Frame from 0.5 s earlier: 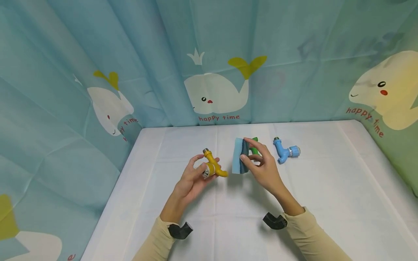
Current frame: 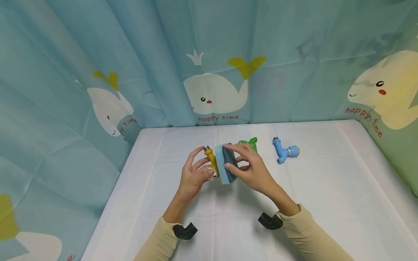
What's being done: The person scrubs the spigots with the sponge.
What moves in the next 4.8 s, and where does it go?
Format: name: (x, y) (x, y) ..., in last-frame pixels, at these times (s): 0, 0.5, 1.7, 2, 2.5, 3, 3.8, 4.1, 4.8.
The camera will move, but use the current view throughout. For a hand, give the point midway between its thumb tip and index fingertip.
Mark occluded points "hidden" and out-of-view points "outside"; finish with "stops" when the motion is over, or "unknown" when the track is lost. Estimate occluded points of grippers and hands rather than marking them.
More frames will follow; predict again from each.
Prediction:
blue sponge with dark scouring side: (226, 164) (224, 166) (232, 166) (231, 163) (230, 155) (229, 162) (234, 173) (234, 177) hidden
right hand: (226, 157) (220, 166) (225, 163) (225, 159) (225, 153) (225, 160) (231, 166) (234, 166) unknown

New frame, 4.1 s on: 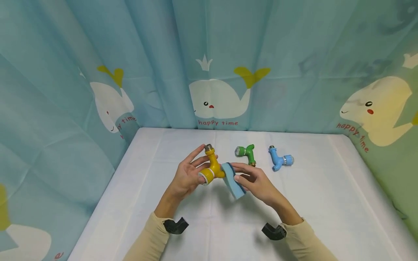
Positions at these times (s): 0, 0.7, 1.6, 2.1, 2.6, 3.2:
yellow spigot: (213, 167) (217, 170) (217, 177) (210, 154) (213, 149) (209, 153)
blue sponge with dark scouring side: (234, 181) hidden (241, 167) (268, 167) (282, 169) (311, 159)
left hand: (206, 160) (211, 165) (218, 175) (219, 154) (219, 148) (205, 147)

